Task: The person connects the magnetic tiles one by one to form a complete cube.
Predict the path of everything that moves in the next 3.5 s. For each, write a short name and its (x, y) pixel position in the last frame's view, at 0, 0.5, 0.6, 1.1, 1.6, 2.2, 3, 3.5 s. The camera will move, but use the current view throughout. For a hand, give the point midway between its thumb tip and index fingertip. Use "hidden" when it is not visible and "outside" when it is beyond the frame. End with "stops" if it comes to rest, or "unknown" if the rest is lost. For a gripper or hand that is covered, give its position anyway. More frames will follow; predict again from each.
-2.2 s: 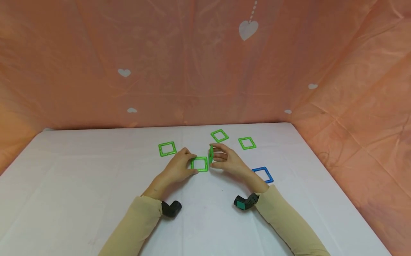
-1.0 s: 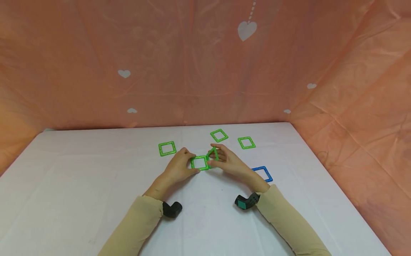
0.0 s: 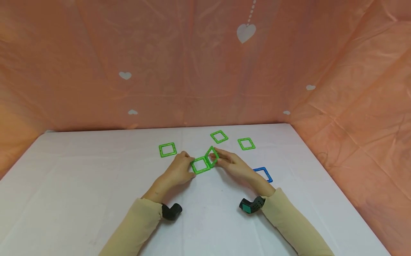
green square magnetic tile: (212, 157) (211, 156) (210, 156) (209, 154) (207, 153) (203, 153) (198, 153) (197, 153)
left hand: (192, 168) (191, 167) (191, 167) (192, 166) (194, 163) (193, 160) stops
right hand: (213, 154) (212, 154) (212, 154) (211, 154) (209, 151) (203, 149) (199, 148) (208, 142)

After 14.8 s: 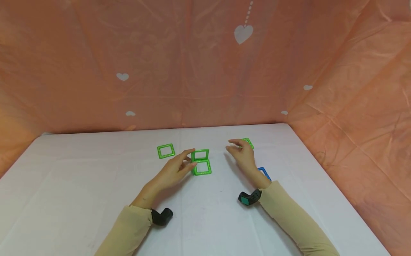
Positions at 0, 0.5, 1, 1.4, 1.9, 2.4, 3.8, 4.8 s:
green square magnetic tile: (245, 144) (245, 144) (244, 143) (243, 144) (235, 145) (226, 145) (215, 153) (214, 159)
right hand: (225, 145) (238, 141) (242, 142) (241, 144) (234, 144) (223, 143) (213, 152) (211, 158)

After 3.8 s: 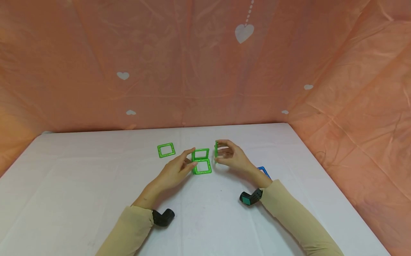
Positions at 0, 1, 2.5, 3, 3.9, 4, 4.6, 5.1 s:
green square magnetic tile: (216, 152) (214, 158) (211, 160) stops
right hand: (213, 151) (211, 157) (208, 159) (215, 160) (229, 162) (228, 162) (227, 161) (218, 159)

